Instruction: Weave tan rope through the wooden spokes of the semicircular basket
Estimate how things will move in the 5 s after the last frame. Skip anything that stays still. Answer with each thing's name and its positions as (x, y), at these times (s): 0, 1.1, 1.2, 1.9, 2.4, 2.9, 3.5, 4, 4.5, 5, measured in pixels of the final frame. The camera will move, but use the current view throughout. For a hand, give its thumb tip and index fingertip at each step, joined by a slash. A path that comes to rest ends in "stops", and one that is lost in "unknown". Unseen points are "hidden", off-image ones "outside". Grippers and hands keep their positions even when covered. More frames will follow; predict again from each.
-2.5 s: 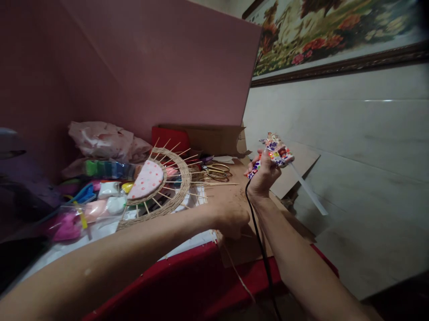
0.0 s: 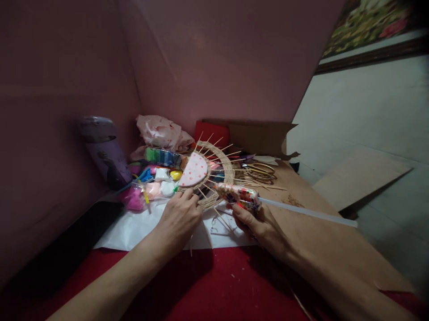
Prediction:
floral-patterned hot glue gun: (241, 197) (236, 199) (237, 199) (245, 201) (242, 204) (243, 199) (244, 205) (240, 209) (242, 198) (259, 178)
left hand: (198, 210)/(197, 213) (206, 203)/(202, 207) (209, 202)/(205, 204) (238, 189)/(239, 189) (230, 192)/(233, 195) (225, 197)/(232, 197) (232, 204)/(239, 201) (231, 204)/(233, 207) (221, 195)/(226, 197) (245, 173)/(247, 182)
right hand: (235, 207)/(242, 222) (233, 204)/(229, 222) (233, 204)/(228, 220) (233, 212)/(241, 230) (231, 218)/(242, 223) (233, 210)/(241, 224) (229, 217)/(241, 227) (228, 219)/(236, 225) (233, 207)/(240, 225) (248, 194)/(243, 189)

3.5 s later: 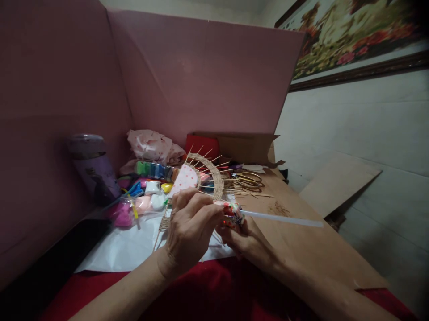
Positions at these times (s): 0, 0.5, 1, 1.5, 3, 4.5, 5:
floral-patterned hot glue gun: (231, 214) (227, 218) (229, 207) (244, 187) (254, 181) (243, 185) (266, 181)
left hand: (219, 214)/(225, 211) (218, 214)/(220, 217) (208, 206)/(213, 208) (229, 184)/(231, 192) (250, 186)/(250, 188) (225, 166)/(227, 171) (227, 176)/(233, 178)
right hand: (217, 227)/(229, 236) (216, 230)/(224, 235) (221, 217)/(228, 235) (234, 203)/(230, 199) (235, 211)/(240, 201) (236, 213)/(231, 200) (250, 196)/(254, 182)

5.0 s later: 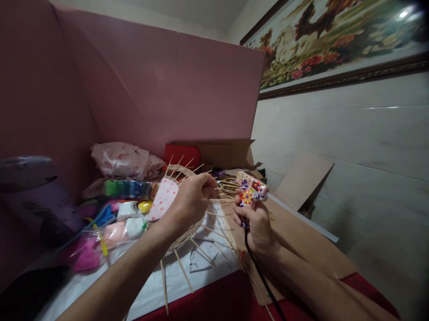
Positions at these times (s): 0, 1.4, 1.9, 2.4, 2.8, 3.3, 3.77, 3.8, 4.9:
floral-patterned hot glue gun: (250, 190) (242, 192) (246, 193) (245, 195) (246, 195) (244, 196) stops
left hand: (211, 190)/(218, 192) (243, 204)/(243, 198) (242, 203)/(242, 194) (239, 200)/(237, 199) (240, 203)/(238, 199) (239, 201)/(237, 202) (241, 205)/(240, 200) (241, 204)/(239, 199) (240, 201)/(236, 203)
right hand: (237, 208)/(238, 193) (233, 211)/(236, 215) (238, 213)/(240, 216) (232, 218)/(237, 220) (234, 216)/(240, 219) (230, 219)/(235, 218) (232, 217)/(237, 216) (233, 217)/(237, 216) (228, 220)/(234, 227)

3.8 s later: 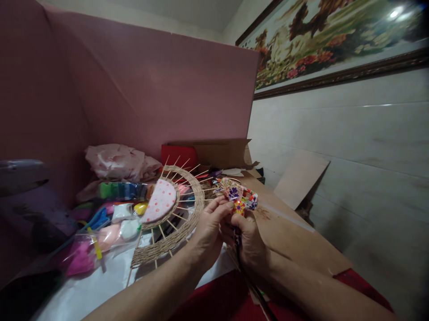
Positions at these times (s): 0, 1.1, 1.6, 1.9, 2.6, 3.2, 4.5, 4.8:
floral-patterned hot glue gun: (239, 196) (237, 197) (237, 197) (238, 197) (238, 200) (243, 194) (247, 191) (247, 190)
left hand: (235, 204)/(234, 199) (233, 201)/(231, 203) (233, 203)/(234, 205) (235, 204)/(234, 206) (232, 198)/(235, 209) (226, 199)/(219, 203) (213, 187)/(212, 193) (212, 184)/(213, 198)
right hand: (227, 217)/(231, 216) (223, 220)/(228, 226) (225, 218)/(229, 219) (225, 218)/(229, 217) (221, 222)/(225, 225) (229, 209)/(230, 207) (232, 204)/(233, 200) (232, 204)/(231, 202)

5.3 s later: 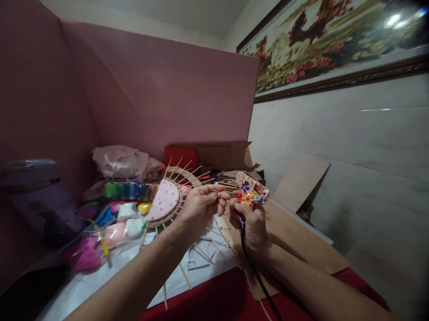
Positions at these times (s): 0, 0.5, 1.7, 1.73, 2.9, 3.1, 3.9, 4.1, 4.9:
floral-patterned hot glue gun: (251, 190) (250, 190) (249, 191) (249, 191) (249, 192) (246, 191) (263, 183) (264, 184) (250, 185)
left hand: (222, 196)/(225, 189) (222, 196)/(222, 193) (227, 201)/(228, 196) (226, 200)/(228, 195) (225, 197)/(227, 199) (225, 195)/(227, 203) (238, 188)/(236, 195) (247, 197)/(246, 197) (231, 191)/(227, 198)
right hand: (235, 201)/(236, 205) (235, 201)/(237, 205) (234, 202)/(236, 208) (234, 202)/(237, 209) (234, 203)/(235, 204) (232, 203)/(232, 204) (245, 192)/(250, 186) (245, 192)/(248, 188) (240, 195)/(237, 201)

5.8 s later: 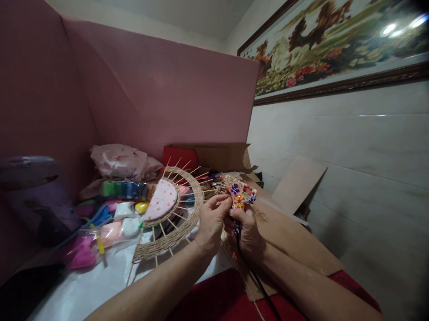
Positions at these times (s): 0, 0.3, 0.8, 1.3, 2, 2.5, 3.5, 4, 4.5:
floral-patterned hot glue gun: (240, 193) (237, 195) (240, 192) (238, 194) (237, 194) (236, 194) (232, 197) (230, 199) (238, 195)
left hand: (233, 198)/(232, 199) (231, 197)/(230, 199) (208, 185)/(212, 187) (216, 182)/(215, 186) (214, 179)/(213, 184) (206, 173)/(208, 175) (215, 175)/(216, 182) (219, 181)/(218, 187) (213, 179)/(206, 187)
right hand: (229, 209)/(232, 208) (226, 210)/(228, 208) (227, 208)/(226, 213) (225, 211)/(226, 215) (224, 210)/(226, 214) (224, 209)/(226, 214) (222, 213)/(223, 220) (219, 217)/(219, 223) (226, 210)/(226, 215)

